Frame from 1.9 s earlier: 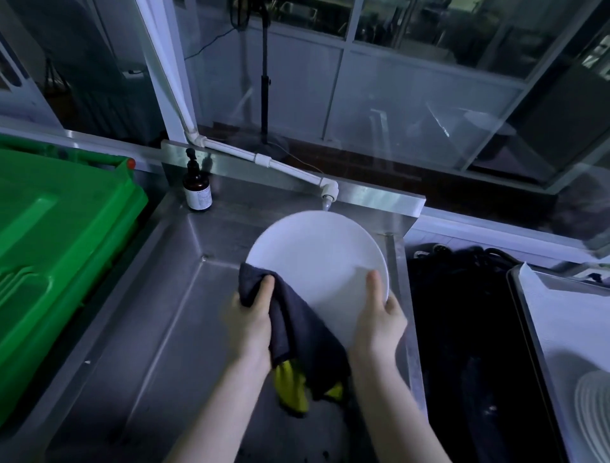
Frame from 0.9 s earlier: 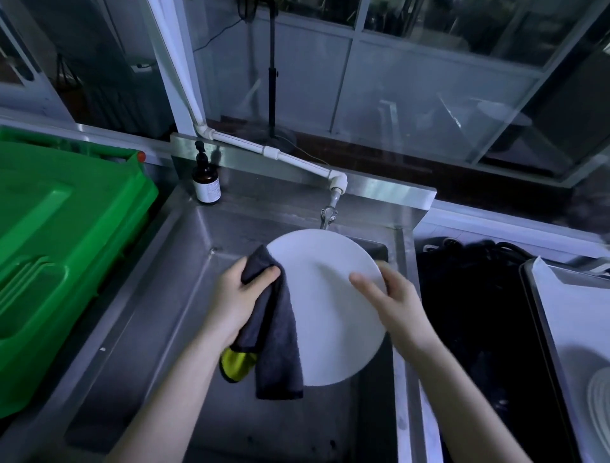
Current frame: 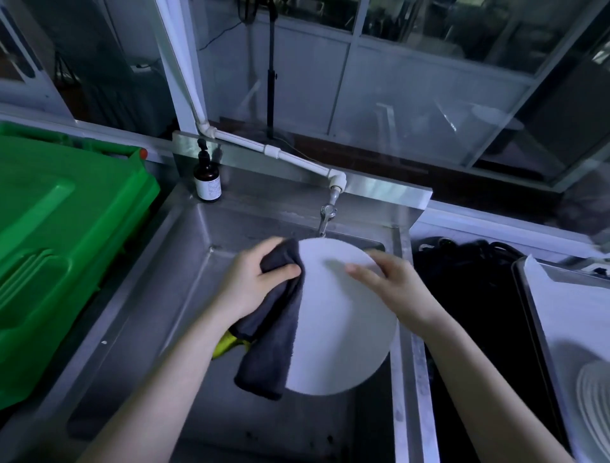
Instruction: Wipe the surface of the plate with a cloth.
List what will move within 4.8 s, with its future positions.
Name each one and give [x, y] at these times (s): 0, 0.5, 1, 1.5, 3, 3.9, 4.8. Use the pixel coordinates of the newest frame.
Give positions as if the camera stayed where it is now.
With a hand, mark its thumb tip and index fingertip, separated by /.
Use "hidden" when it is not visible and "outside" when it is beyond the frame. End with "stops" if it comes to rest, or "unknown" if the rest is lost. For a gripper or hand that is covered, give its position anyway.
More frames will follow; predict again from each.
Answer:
white plate: [324, 316] [318, 279] [325, 304] [302, 267] [327, 273] [325, 294] [359, 247]
dark grey and yellow cloth: [271, 325] [291, 323] [270, 318] [268, 307] [293, 237] [299, 242] [320, 326]
left hand: [298, 267]/[297, 245] [264, 262]/[260, 259] [282, 262]/[281, 251] [250, 250]/[250, 248] [336, 262]/[342, 233] [325, 247]/[328, 211] [316, 297]/[315, 262]
right hand: [343, 267]/[342, 268] [362, 267]/[354, 275] [341, 247]/[339, 255] [337, 302]/[350, 250] [349, 265]/[334, 263] [342, 289]/[330, 287] [389, 249]/[380, 236]

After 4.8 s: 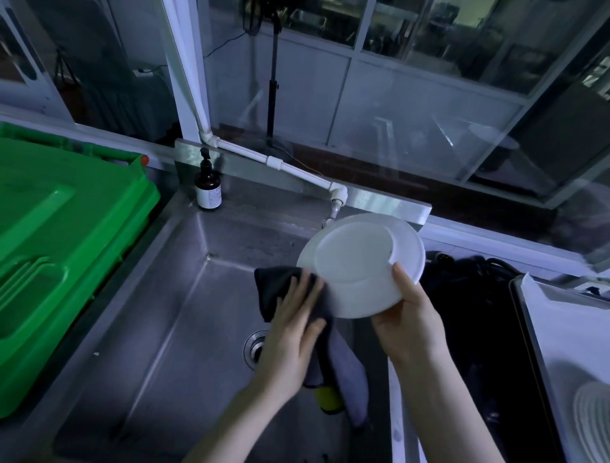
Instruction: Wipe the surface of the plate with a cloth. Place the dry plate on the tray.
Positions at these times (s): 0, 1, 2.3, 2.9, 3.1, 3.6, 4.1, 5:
white plate: [362, 264] [338, 293] [339, 302] [330, 334] [351, 320] [357, 328] [375, 327] outside
dark grey and yellow cloth: [322, 344] [292, 319] [284, 343] [284, 342] [276, 363] [274, 393] [289, 387] [289, 387]
left hand: [318, 314]/[318, 278] [327, 278]/[334, 245] [302, 269]/[303, 236] [323, 263]/[334, 244] [298, 299]/[307, 271] [313, 324]/[310, 293] [341, 327]/[332, 283] outside
right hand: [393, 268]/[383, 254] [358, 291]/[342, 285] [375, 302]/[355, 295] [355, 330]/[338, 325] [390, 318]/[371, 310] [369, 332]/[369, 351] [357, 384]/[349, 341] outside

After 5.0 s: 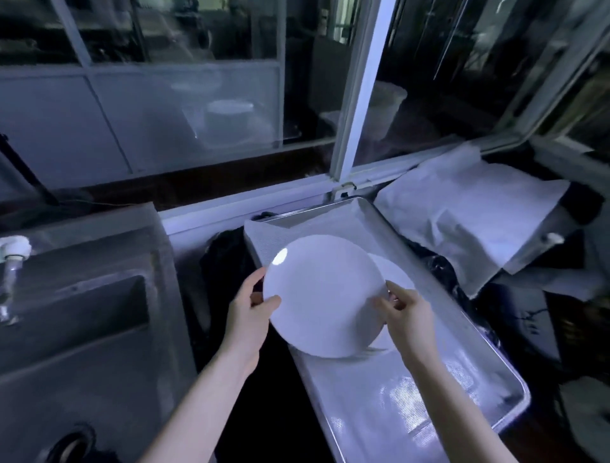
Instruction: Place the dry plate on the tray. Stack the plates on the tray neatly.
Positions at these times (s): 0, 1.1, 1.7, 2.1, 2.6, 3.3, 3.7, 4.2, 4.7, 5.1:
white plate: [325, 296] [367, 300] hidden hidden hidden hidden hidden hidden hidden hidden
stack of white plates: [391, 296] [391, 296] [369, 301] [376, 294] [382, 294] [435, 345] outside hidden hidden hidden
left hand: [279, 301]/[274, 267] [344, 294]/[321, 278] [354, 295]/[327, 282] [357, 291]/[330, 273] [365, 289]/[338, 269] [406, 328]/[392, 304] outside unknown
right hand: [376, 307]/[394, 314] [396, 295]/[406, 298] [385, 293]/[402, 300] [390, 290]/[401, 289] [398, 293]/[411, 288] [468, 351]/[484, 342] outside unknown

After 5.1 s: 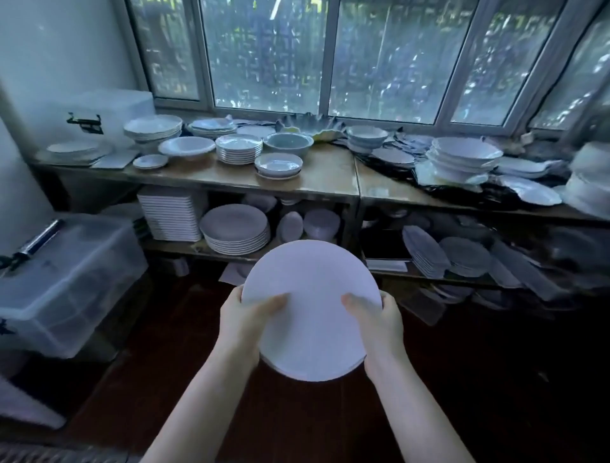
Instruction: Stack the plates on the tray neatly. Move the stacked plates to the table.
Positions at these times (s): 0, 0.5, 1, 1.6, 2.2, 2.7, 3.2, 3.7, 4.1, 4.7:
stack of white plates: [312, 309] [348, 205] [353, 169] [343, 165] [344, 166] [344, 166] [350, 155] hidden hidden hidden
left hand: [292, 297]/[272, 284] [331, 206]/[320, 200] [340, 172]/[332, 169] [335, 169]/[328, 173] [337, 173]/[330, 175] [337, 173]/[326, 172] [385, 161]/[386, 160] [575, 234]/[596, 236] outside unknown
right hand: [345, 296]/[361, 289] [365, 202]/[374, 204] [364, 172]/[372, 171] [354, 174]/[361, 174] [354, 176]/[361, 176] [356, 175]/[362, 178] [407, 170]/[413, 169] [588, 273]/outside outside unknown

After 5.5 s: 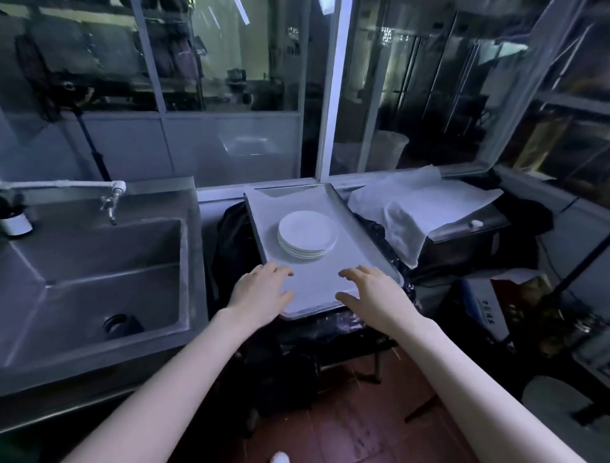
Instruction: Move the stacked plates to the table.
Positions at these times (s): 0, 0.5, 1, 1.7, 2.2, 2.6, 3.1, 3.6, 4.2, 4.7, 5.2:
stack of white plates: [307, 234] [307, 234] [308, 238] [307, 241] [322, 237] [374, 284] outside hidden hidden hidden hidden
left hand: [294, 286]/[292, 267] [295, 233]/[292, 226] [301, 234]/[282, 218] [303, 230]/[286, 232] [314, 233]/[297, 223] [360, 266]/[354, 255] outside unknown
right hand: [337, 291]/[340, 268] [324, 231]/[327, 221] [316, 230]/[327, 217] [315, 228]/[324, 232] [331, 224]/[341, 225] [391, 279]/[406, 286] outside unknown

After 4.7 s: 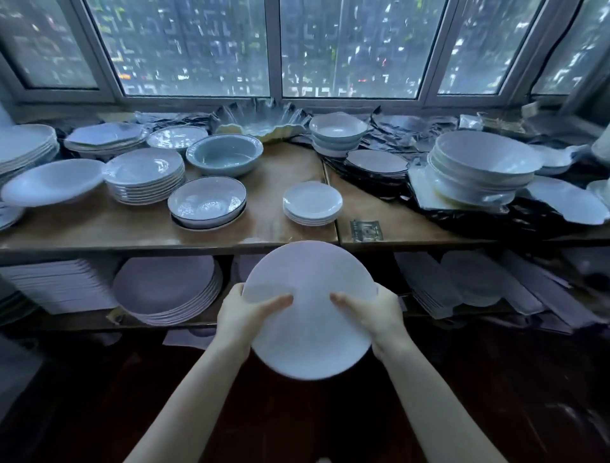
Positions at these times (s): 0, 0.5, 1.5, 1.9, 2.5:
stack of white plates: [310, 309] [312, 204] [312, 190] stops
left hand: [294, 298]/[266, 289] [303, 194]/[288, 200] [304, 183]/[293, 183] [305, 186]/[290, 192] [305, 186]/[290, 191]
right hand: [327, 299]/[343, 290] [323, 193]/[332, 197] [322, 188]/[329, 184] stops

